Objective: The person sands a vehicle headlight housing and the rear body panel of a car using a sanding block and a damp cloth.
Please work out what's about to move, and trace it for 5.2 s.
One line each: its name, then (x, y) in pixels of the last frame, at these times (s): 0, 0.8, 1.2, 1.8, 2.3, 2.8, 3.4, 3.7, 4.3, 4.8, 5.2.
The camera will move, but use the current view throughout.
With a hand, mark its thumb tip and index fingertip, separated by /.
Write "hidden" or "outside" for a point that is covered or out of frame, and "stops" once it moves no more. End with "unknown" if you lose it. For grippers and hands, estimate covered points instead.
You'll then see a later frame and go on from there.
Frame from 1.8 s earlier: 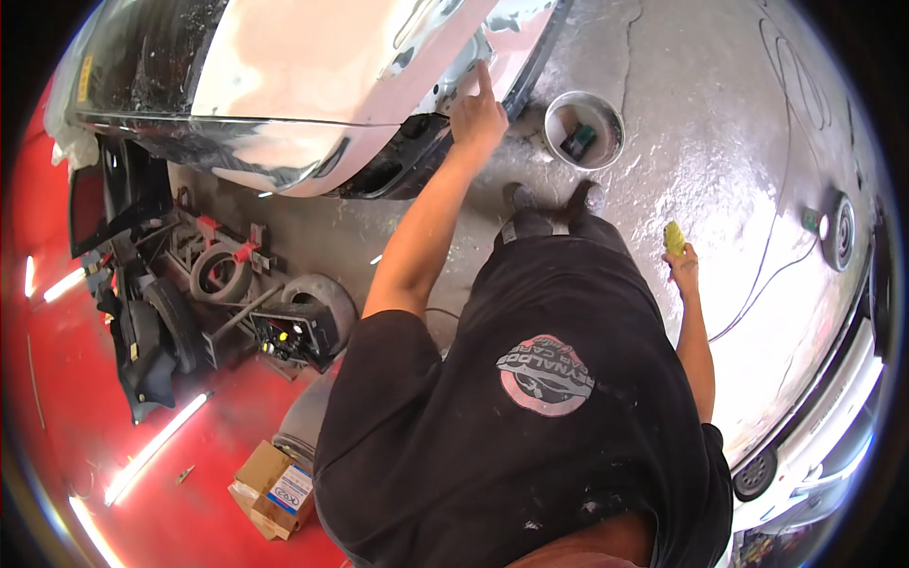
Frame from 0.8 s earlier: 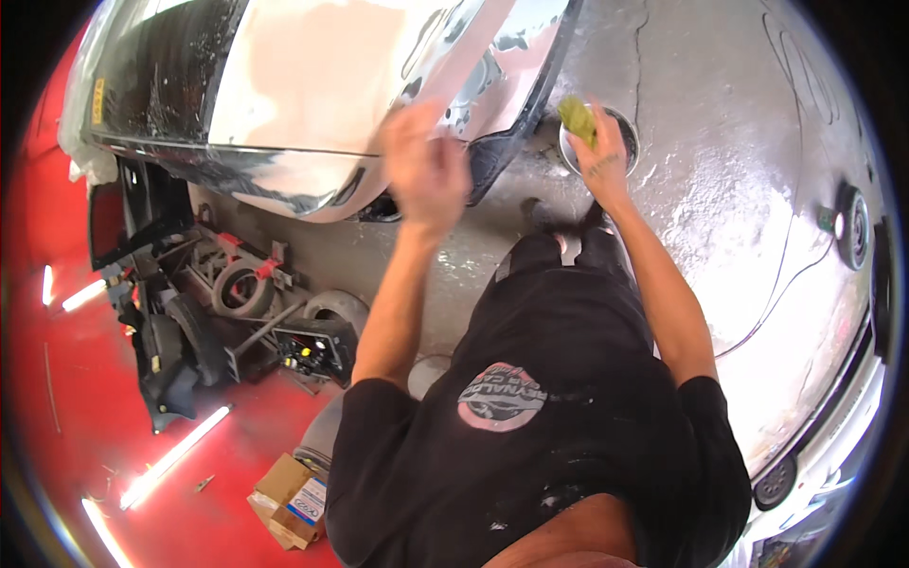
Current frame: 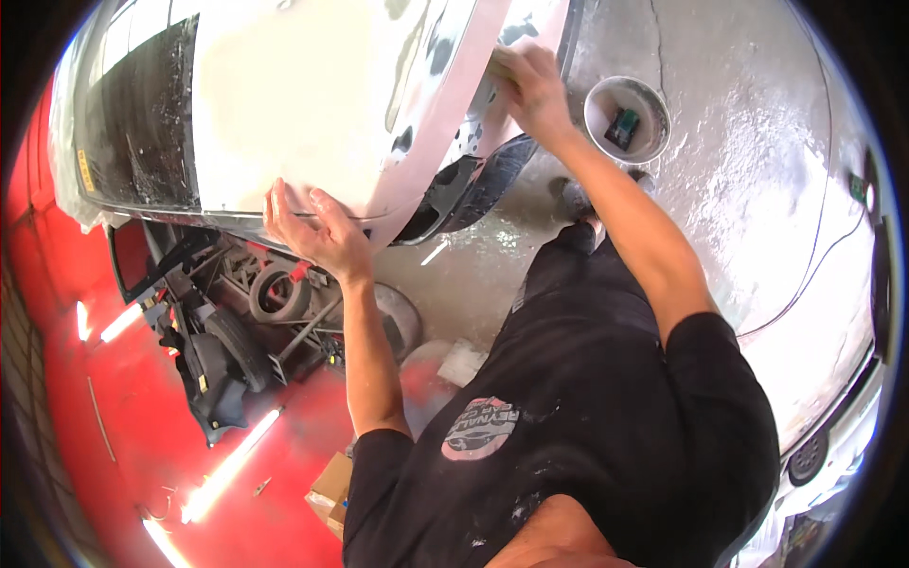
yellow-green cloth: (498, 65) (551, 107) (504, 73) (508, 80) (531, 116) (501, 39) (477, 121) (488, 73) (506, 59) (518, 43) (554, 36)
right hand: (507, 83)/(504, 59) (538, 104)/(546, 90) (502, 62)/(511, 56) (500, 68)/(510, 62) (528, 113)/(538, 100) (499, 51)/(504, 42) (479, 141)/(458, 115) (490, 99)/(471, 71) (500, 66)/(498, 42) (520, 51)/(515, 37) (538, 53)/(541, 34)

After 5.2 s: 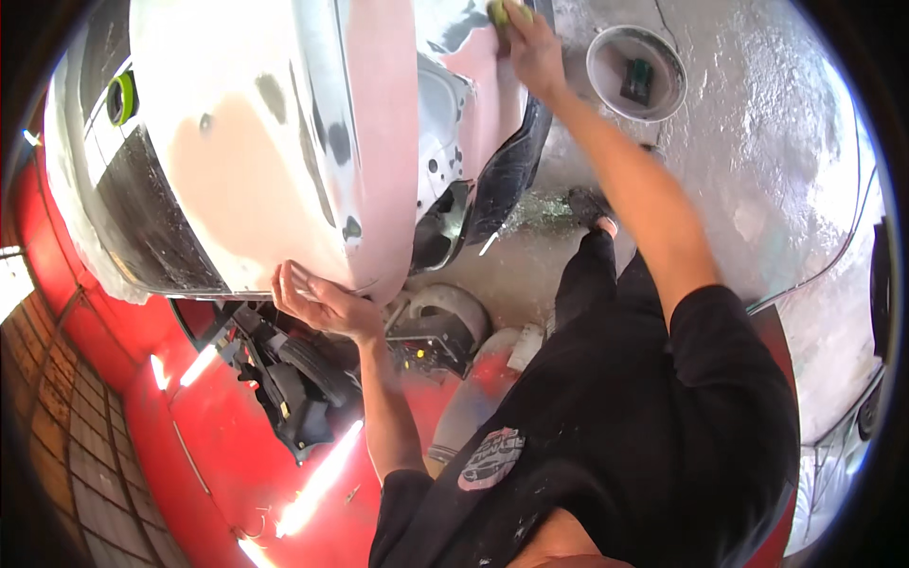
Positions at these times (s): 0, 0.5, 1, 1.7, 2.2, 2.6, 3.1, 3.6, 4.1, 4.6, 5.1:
yellow-green cloth: (504, 14) (483, 81) (449, 65) (479, 107) (470, 191) (483, 77) (462, 78) (507, 172) (474, 173) (504, 152) (511, 197)
right hand: (495, 39)/(490, 17) (485, 113)/(476, 79) (452, 93)/(437, 78) (487, 117)/(470, 99) (488, 198)/(471, 176) (484, 117)/(477, 83) (489, 108)/(469, 84) (555, 187)/(529, 157) (492, 206)/(471, 187) (526, 163)/(519, 116) (525, 204)/(516, 173)

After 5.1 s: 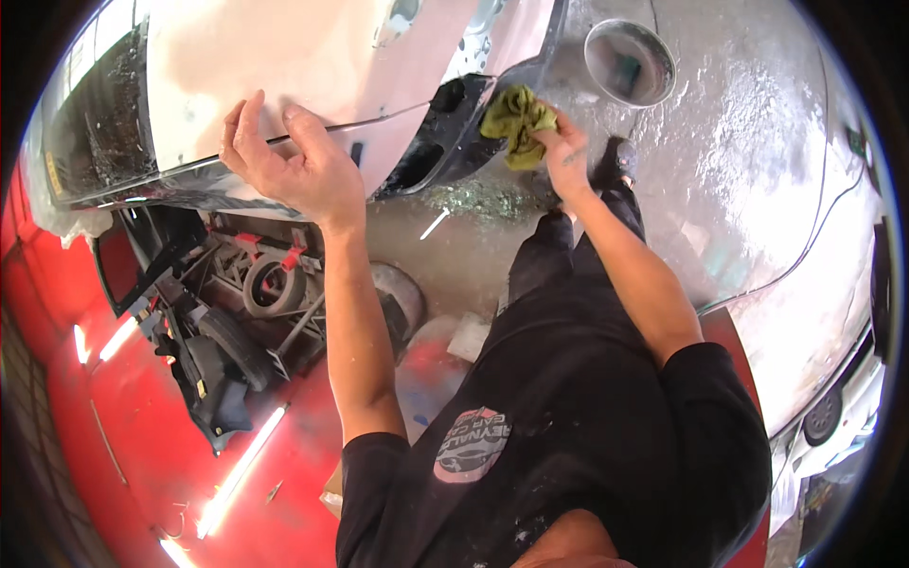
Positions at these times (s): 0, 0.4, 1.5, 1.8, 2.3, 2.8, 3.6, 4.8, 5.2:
yellow-green cloth: (517, 124) (527, 65) outside outside outside (532, 51) (511, 85) (340, 200) (203, 31)
left hand: (291, 111)/(264, 90) (293, 112)/(267, 90) (282, 145)/(250, 117) (282, 149)/(248, 123) (281, 144)/(251, 119) (278, 141)/(247, 117) (278, 138)/(248, 117) (327, 181)/(286, 179) (522, 228)/(511, 209)
right hand: (533, 131)/(527, 102) (532, 78)/(534, 42) outside outside outside (534, 29)/(535, 21) (495, 93)/(515, 56) (303, 276)/(259, 255) (402, 108)/(309, 81)

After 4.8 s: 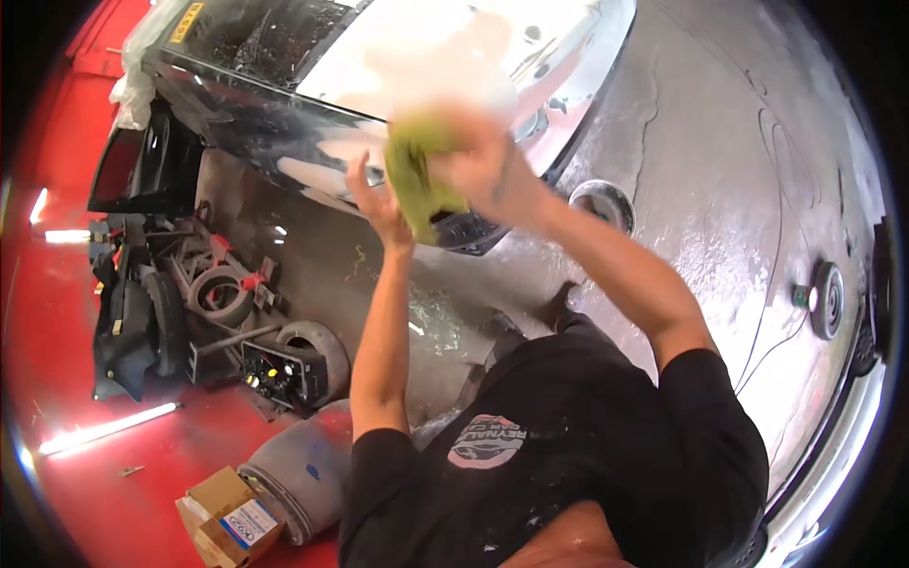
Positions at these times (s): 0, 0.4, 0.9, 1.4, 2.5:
yellow-green cloth: (422, 168) (403, 39) stops
left hand: (395, 172)/(372, 155) (485, 296)/(481, 280) (479, 326)/(479, 330) (450, 260)/(439, 256) (355, 127)/(341, 133)
right hand: (430, 153)/(411, 136) (474, 144)/(448, 103) (682, 267)/(678, 256) (706, 170)/(697, 160) outside

